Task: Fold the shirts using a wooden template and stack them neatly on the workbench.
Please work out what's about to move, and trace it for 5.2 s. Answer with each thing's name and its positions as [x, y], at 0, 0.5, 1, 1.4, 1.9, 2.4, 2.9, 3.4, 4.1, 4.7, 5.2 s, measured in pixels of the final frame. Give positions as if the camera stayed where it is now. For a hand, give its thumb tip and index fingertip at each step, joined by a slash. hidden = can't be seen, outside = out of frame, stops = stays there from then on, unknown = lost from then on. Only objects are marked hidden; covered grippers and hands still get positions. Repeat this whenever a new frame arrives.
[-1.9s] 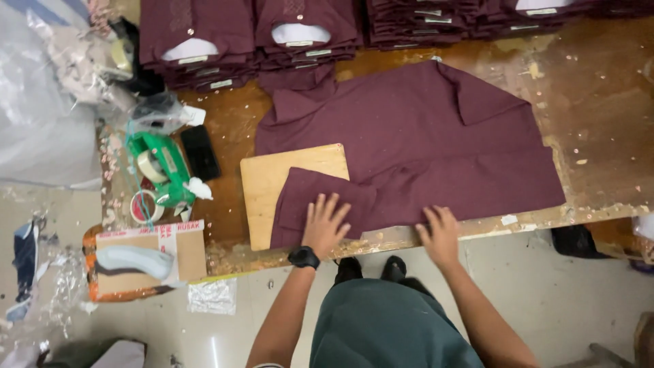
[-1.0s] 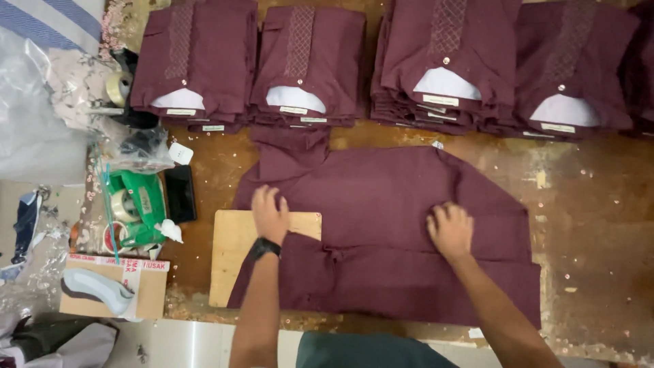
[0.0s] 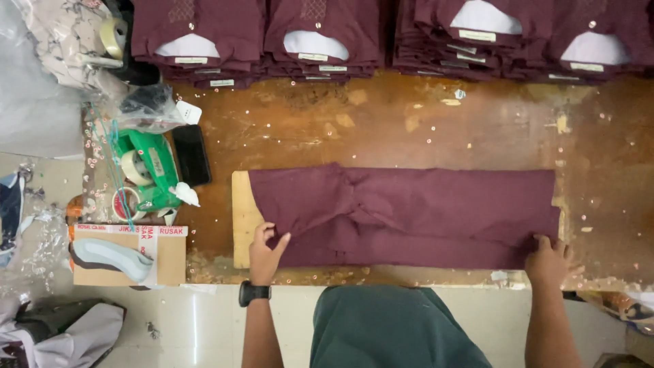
maroon shirt: [404, 217] [402, 229] [403, 229] [415, 229] [403, 227] [403, 222] [384, 225] [376, 229] [331, 231] [298, 224] [293, 239]
wooden folding template board: [242, 217] [242, 217] [242, 217] [242, 217] [242, 217] [242, 217] [242, 217] [242, 217] [242, 217] [244, 222] [340, 257]
left hand: [287, 236]/[274, 227] [353, 217]/[351, 199] [369, 242]/[366, 220] [447, 252]/[449, 228] [525, 254]/[536, 234] [532, 283]/[540, 259] [491, 252]/[477, 248] [423, 266]/[402, 267] [383, 263]/[382, 251] [273, 265]/[272, 271] [298, 298]/[295, 297]
right hand: [539, 255]/[537, 239] [455, 270]/[460, 253] [443, 243]/[449, 223] [579, 235]/[581, 228] [544, 216]/[543, 201] [525, 188]/[527, 171] [487, 183]/[483, 167] [485, 222]/[465, 221] [353, 228]/[353, 221] [282, 181]/[289, 164] [332, 183]/[330, 187]

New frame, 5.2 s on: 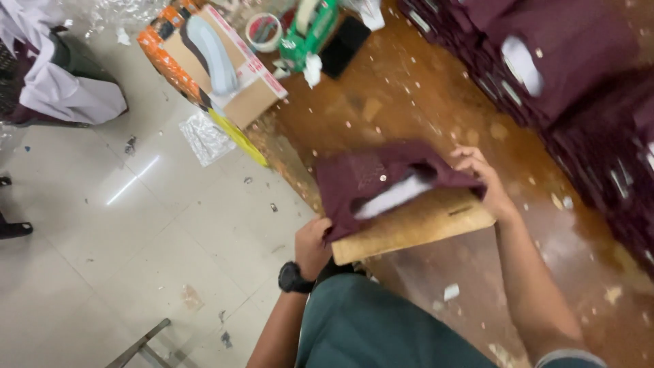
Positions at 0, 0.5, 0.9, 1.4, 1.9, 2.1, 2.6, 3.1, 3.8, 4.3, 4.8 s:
maroon shirt: [383, 179] [378, 181] [378, 185] [380, 188] [381, 196] [381, 193] [387, 194] [386, 190] [373, 188] [405, 245] [579, 345]
wooden folding template board: [414, 225] [399, 252] [399, 257] [401, 258] [404, 268] [402, 264] [401, 249] [442, 291] [503, 233] stops
left hand: [338, 225]/[336, 222] [347, 238]/[340, 228] [349, 238]/[338, 227] [355, 245]/[345, 232] [349, 240]/[341, 229] [350, 241]/[339, 229] [347, 240]/[338, 233] [348, 232]/[344, 236] [332, 219]/[328, 218] [379, 244]/[382, 230] [553, 331]/[554, 321]
right hand: [460, 167]/[454, 169] [440, 211]/[440, 201] [434, 204]/[438, 196] [430, 199]/[430, 197] [421, 208]/[424, 205] [419, 201]/[428, 198] [397, 248]/[395, 250] [463, 337]/[466, 343] [413, 199]/[422, 200] [427, 278]/[423, 263] outside

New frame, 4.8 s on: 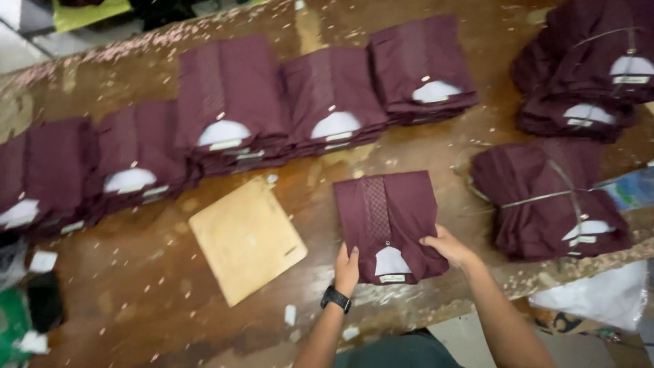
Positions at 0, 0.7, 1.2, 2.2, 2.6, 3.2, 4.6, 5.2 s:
maroon shirt: [388, 225] [429, 88] [383, 56] hidden hidden hidden hidden hidden
maroon shirt: hidden hidden hidden outside outside outside outside [207, 253]
left hand: [353, 248]/[353, 238] [395, 117]/[388, 102] [358, 169]/[349, 151] outside outside outside outside outside
right hand: [420, 242]/[413, 229] [478, 101]/[481, 86] [441, 111]/[446, 98] outside outside outside unknown

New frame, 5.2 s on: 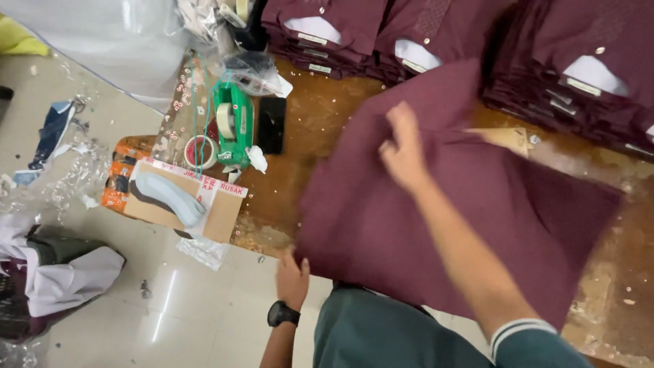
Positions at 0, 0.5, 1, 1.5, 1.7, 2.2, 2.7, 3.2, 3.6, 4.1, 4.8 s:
wooden folding template board: [503, 139] [503, 139] [503, 139] [503, 139] [503, 139] [503, 139] [503, 139] [503, 139] [503, 139] [503, 139] [612, 207]
maroon shirt: [450, 210] [420, 209] [423, 210] [417, 207] [417, 207] [417, 207] [417, 207] [417, 207] [417, 207] [417, 207] [426, 216]
left hand: [305, 262]/[295, 251] [347, 175]/[345, 156] [376, 182]/[372, 165] [453, 189]/[452, 168] [453, 188]/[453, 167] [452, 189]/[453, 168] [453, 189]/[455, 175] [451, 187]/[454, 173] [454, 186]/[456, 173] [441, 203]/[439, 188] [443, 218]/[440, 195]
right hand: [389, 148]/[390, 123] [465, 224]/[482, 211] [525, 238]/[541, 233] [457, 143]/[462, 136] [447, 131]/[452, 127] [537, 134]/[535, 136] [464, 138]/[467, 127] [451, 131]/[454, 133] [486, 141]/[487, 147] [544, 202]/[548, 209] [636, 236]/[650, 241]

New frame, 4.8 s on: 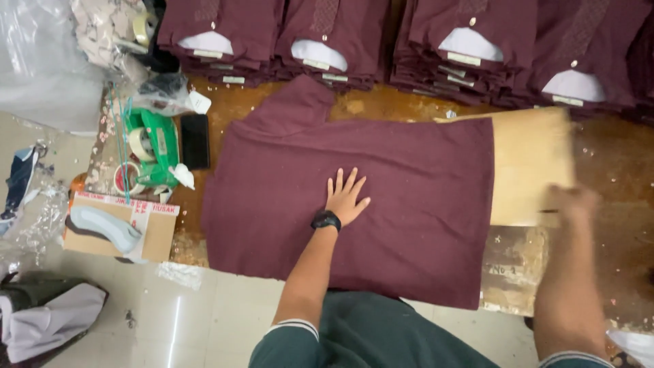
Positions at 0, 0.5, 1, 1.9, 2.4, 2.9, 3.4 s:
wooden folding template board: [526, 167] [407, 223] [251, 225] [218, 201] stops
maroon shirt: [349, 202] [334, 199] [334, 199] [334, 199] [328, 235] [348, 196] [346, 193]
left hand: [367, 202]/[363, 180] [257, 239]/[245, 227] [197, 237]/[205, 224] [206, 274]/[204, 266] [214, 319]/[218, 315] [226, 181]/[218, 166] [290, 225]/[293, 207]
right hand: [550, 191]/[565, 194] [455, 220]/[461, 217] [295, 189]/[298, 176] [417, 325]/[412, 330] [415, 324]/[413, 315] [462, 251]/[469, 249] [374, 233]/[386, 226]

